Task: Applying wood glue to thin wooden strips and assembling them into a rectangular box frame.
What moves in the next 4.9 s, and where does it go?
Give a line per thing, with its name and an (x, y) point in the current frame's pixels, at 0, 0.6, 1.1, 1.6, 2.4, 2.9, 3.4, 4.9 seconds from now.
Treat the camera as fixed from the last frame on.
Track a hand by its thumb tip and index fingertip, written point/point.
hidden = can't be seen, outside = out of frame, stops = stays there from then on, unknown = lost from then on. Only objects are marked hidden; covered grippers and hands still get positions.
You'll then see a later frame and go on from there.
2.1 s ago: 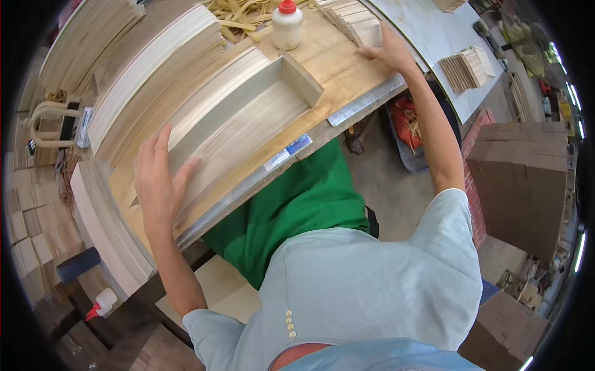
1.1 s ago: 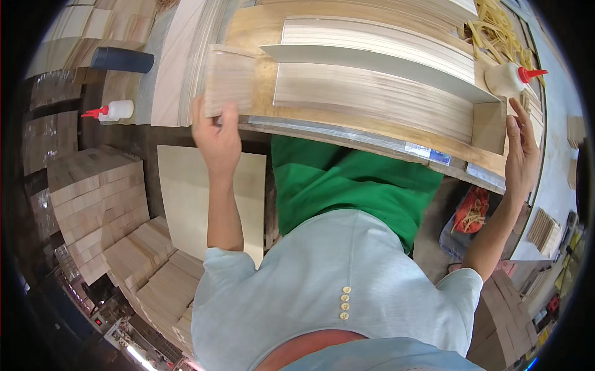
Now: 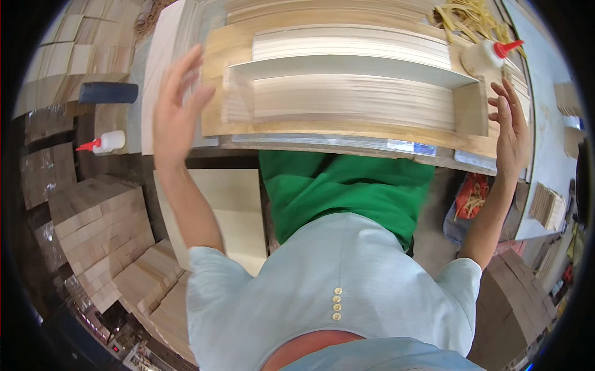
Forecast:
long wooden box frame: (353, 93) (353, 93) (353, 93) (353, 93) (377, 95) (377, 94) (359, 92) (350, 102)
long wooden side panel: (351, 43) (344, 40) outside (316, 9) (358, 76) (366, 75) (359, 76) hidden
left hand: (224, 85)/(210, 49) (308, 47)/(304, 23) outside (355, 182)/(379, 144) (290, 130)/(319, 54) (304, 124)/(337, 54) (256, 130)/(264, 42) (209, 106)/(228, 96)
right hand: (500, 98)/(499, 80) (518, 136)/(520, 121) (461, 116)/(473, 49) (468, 150)/(480, 52) (488, 141)/(501, 76) (471, 134)/(477, 69) (479, 149)/(479, 78) (480, 113)/(466, 106)

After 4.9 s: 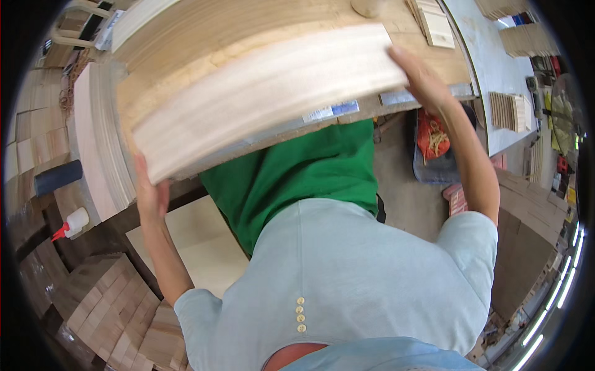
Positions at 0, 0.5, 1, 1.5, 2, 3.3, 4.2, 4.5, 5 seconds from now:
long wooden box frame: (263, 95) (257, 74) (259, 72) (260, 77) (258, 73) (258, 73) (249, 72) (254, 69) (253, 68)
yellow rubber band: hidden hidden hidden hidden hidden (243, 71) (145, 140) hidden hidden
left hand: (133, 152)/(151, 135) (128, 149)/(125, 114) (146, 147)/(130, 106) (127, 153)/(123, 115) (122, 174)/(119, 142) (137, 141)/(123, 114) (129, 100)/(139, 96) (133, 99)/(142, 98) (129, 99)/(140, 94)
right hand: (392, 48)/(379, 49) (403, 50)/(381, 12) (377, 73)/(366, 4) outside outside (400, 28)/(391, 5) (386, 10)/(374, 10) (387, 14)/(374, 10) (391, 14)/(380, 13)

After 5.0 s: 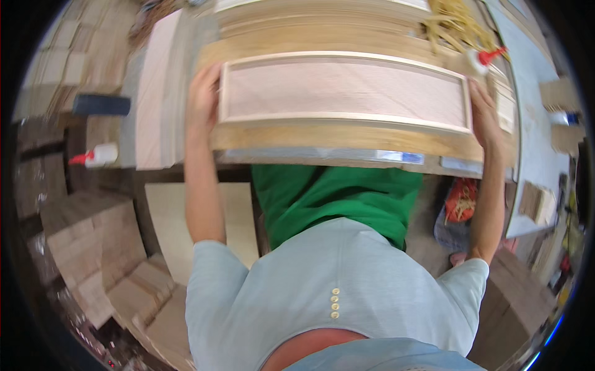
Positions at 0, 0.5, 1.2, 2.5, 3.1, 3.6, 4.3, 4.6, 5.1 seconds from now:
long wooden box frame: (344, 89) (349, 96) (354, 101) (348, 94) (348, 94) (348, 94) (348, 94) (348, 94) (343, 97)
yellow rubber band: hidden hidden hidden (463, 54) (404, 111) (384, 100) (328, 133) (336, 129) (339, 73)
left hand: (214, 66)/(225, 66) (202, 97)/(217, 90) (239, 146)/(216, 78) (290, 98)/(301, 54) (388, 104)/(388, 93) (341, 116)/(341, 106) (228, 128)/(239, 86) (203, 125)/(200, 95) (219, 93)/(228, 74)
right hand: (471, 84)/(461, 78) (474, 99)/(452, 102) (460, 142)/(467, 78) (469, 53)/(462, 52) (398, 109)/(395, 90) (382, 117)/(370, 102) (422, 141)/(403, 96) (483, 124)/(482, 102) (475, 93)/(465, 81)

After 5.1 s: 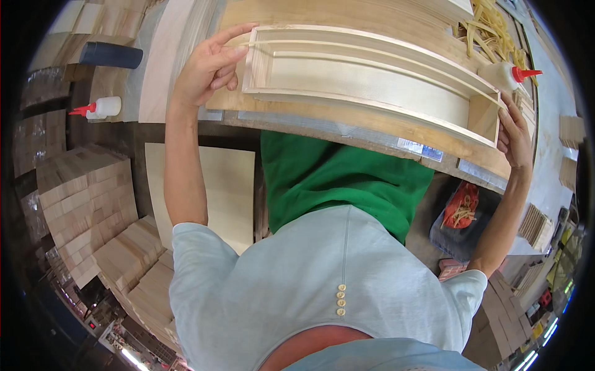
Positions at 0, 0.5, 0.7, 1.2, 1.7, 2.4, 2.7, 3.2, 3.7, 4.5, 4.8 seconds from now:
long wooden box frame: (374, 78) (374, 82) (374, 86) (380, 95) (387, 91) (383, 86) (381, 81) (399, 86) (384, 97) (391, 98) (420, 94)
left hand: (244, 46)/(256, 30) (237, 35)/(246, 30) (229, 44)/(231, 33) (240, 50)/(244, 31) (272, 107)/(270, 23) (263, 107)/(287, 23) (280, 103)/(319, 24) (311, 83)/(339, 17) (459, 92)/(448, 78) (467, 99)/(462, 74) (376, 118)/(404, 45)
right hand: (503, 107)/(495, 93) (493, 99)/(484, 89) (496, 94)/(482, 88) (493, 91)/(480, 89) (481, 123)/(495, 76) (465, 139)/(474, 78) (455, 132)/(454, 62) (486, 103)/(496, 67) (491, 101)/(483, 98) (498, 95)/(486, 97) (506, 89)/(496, 81)

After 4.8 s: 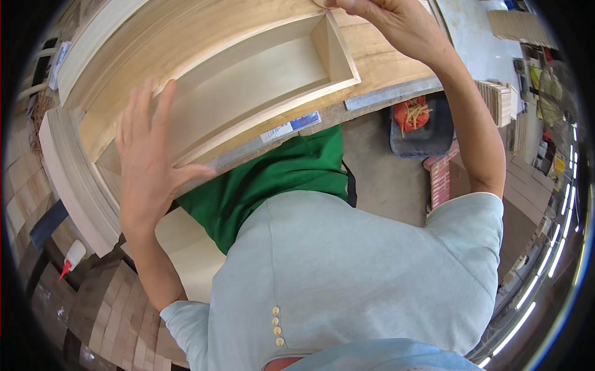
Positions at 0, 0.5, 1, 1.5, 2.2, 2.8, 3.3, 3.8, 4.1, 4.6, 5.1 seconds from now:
long wooden box frame: (232, 102) (200, 133) (141, 182) (212, 280) (227, 278) hidden hidden hidden hidden (203, 293) (203, 293)
pair of long thin wooden boards: hidden hidden hidden hidden hidden (70, 75) outside outside (126, 27) (203, 117) (205, 102)
left hand: (211, 160)/(176, 80) (214, 161)/(171, 99) (226, 228)/(173, 222) (226, 286)/(221, 287) (237, 286)/(240, 292) (110, 226)/(95, 217) (75, 75)/(63, 83) (73, 73)/(59, 80) (67, 109)/(54, 113) (153, 181)/(130, 174) (159, 180)/(125, 157)
right hand: outside (298, 50)/(274, 34) (209, 103)/(188, 85) (219, 256)/(205, 255) (216, 229)/(206, 228) (183, 184)/(166, 173) outside outside outside (319, 105)/(323, 73) (315, 97)/(315, 63)

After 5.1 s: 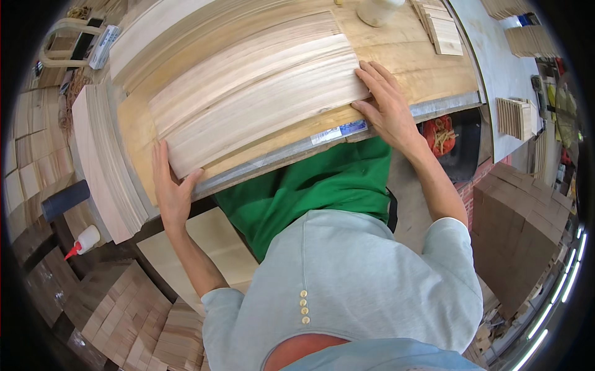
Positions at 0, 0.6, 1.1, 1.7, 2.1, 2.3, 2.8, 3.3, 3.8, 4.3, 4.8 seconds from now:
pair of long thin wooden boards: (258, 96) (256, 95) (256, 93) (246, 92) stops
white glue bottle with red nozzle: (379, 9) (379, 9) (382, 3) (292, 92) (268, 37) (247, 15) (161, 41) (152, 56) (189, 26) outside outside
left hand: (197, 171)/(165, 141) (199, 172)/(166, 144) (201, 170)/(167, 144) (291, 108)/(263, 67) (288, 84)/(254, 50) (249, 144)/(206, 94) (231, 161)/(195, 112) (229, 162)/(195, 111) (229, 162)/(196, 112) (221, 167)/(194, 112) (219, 167)/(190, 113)
right hand: (360, 103)/(362, 72) (360, 105)/(360, 74) (370, 19)/(396, 2) (320, 106)/(301, 45) (307, 34)/(288, 15) (264, 8)/outside (158, 50)/(156, 28) (147, 69)/(142, 44) (186, 43)/(182, 10) outside outside

